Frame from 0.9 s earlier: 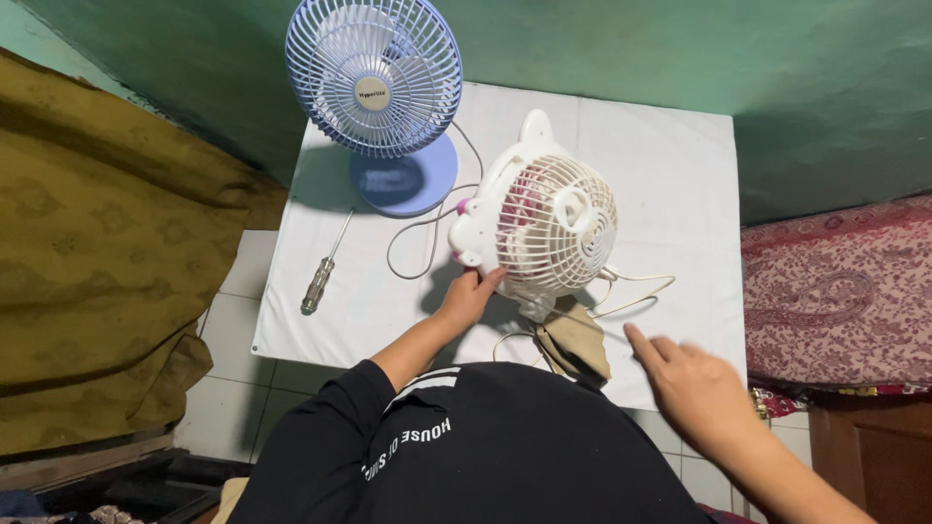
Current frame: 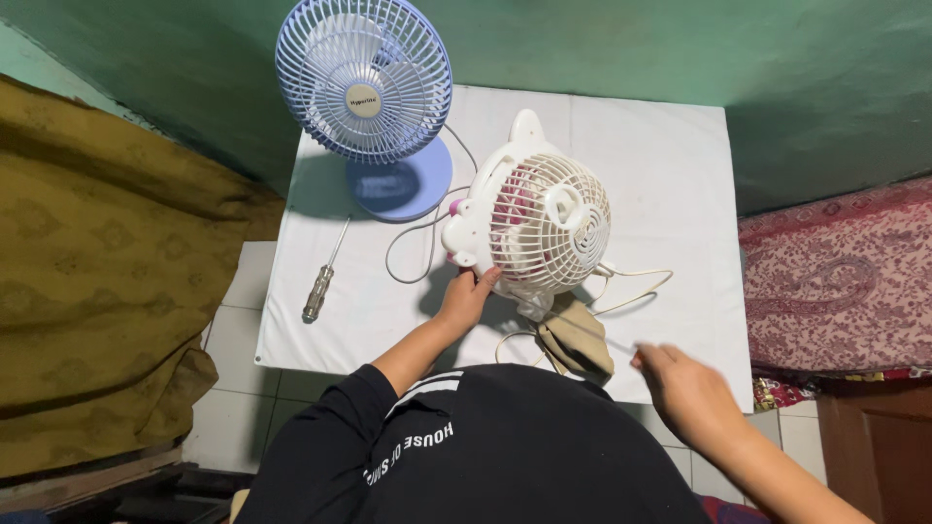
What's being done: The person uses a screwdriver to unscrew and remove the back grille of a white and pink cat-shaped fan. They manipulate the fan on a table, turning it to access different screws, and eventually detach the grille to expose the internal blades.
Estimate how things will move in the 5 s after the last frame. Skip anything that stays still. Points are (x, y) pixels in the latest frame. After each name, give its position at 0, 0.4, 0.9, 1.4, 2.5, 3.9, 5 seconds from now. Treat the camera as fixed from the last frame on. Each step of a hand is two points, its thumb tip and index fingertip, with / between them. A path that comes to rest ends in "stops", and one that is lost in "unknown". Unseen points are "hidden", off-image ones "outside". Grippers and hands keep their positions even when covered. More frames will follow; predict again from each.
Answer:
orange-handled screwdriver: (623, 345) (603, 328) (609, 324) (610, 319) (605, 337) (607, 319) (660, 285)
left hand: (496, 269)/(486, 278) (504, 275)/(495, 274) (508, 272)/(497, 266) (507, 272)/(495, 264) (506, 274)/(499, 267) (503, 271)/(496, 265) (518, 278)/(500, 252)
right hand: (633, 365)/(631, 349) (654, 368)/(642, 333) (662, 364)/(649, 329) (663, 353)/(653, 323) (646, 348)/(649, 350) (655, 351)/(652, 328) (576, 311)/(600, 256)

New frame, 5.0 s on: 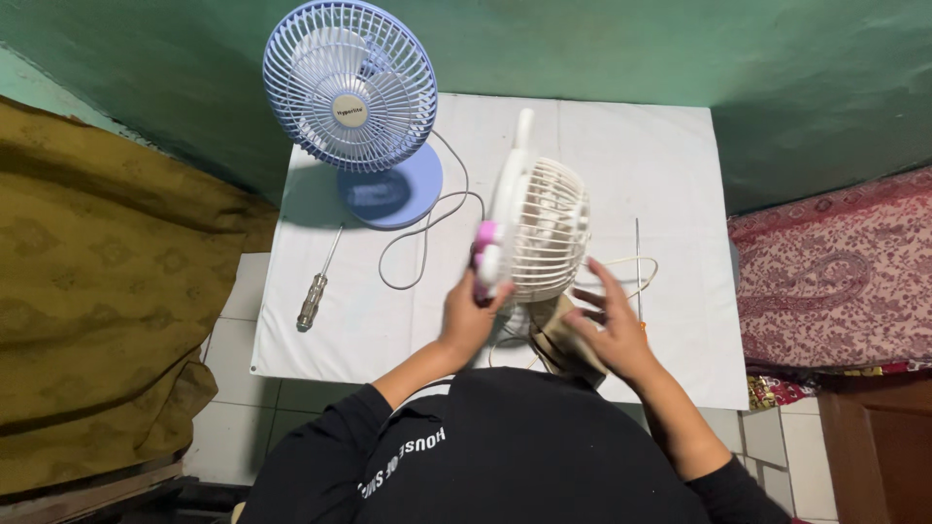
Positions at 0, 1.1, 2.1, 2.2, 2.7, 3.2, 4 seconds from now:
white and pink cat-shaped fan: (533, 226) (559, 183) (582, 155) (582, 155) (573, 148) (581, 138) (590, 126)
khaki cloth: (565, 346) (565, 346) (565, 346) (565, 346) (600, 351) (598, 345) (617, 341)
left hand: (510, 287)/(492, 261) (514, 222)/(518, 227) (519, 248)/(519, 234) (520, 251)/(516, 233) (530, 152)/(505, 124) (535, 138)/(513, 107) (545, 196)/(513, 132)
right hand: (569, 319)/(592, 264) (647, 177)/(632, 167) (629, 214)/(657, 179) (577, 306)/(590, 256) (612, 340)/(608, 324) (608, 338)/(612, 325) (615, 328)/(645, 269)

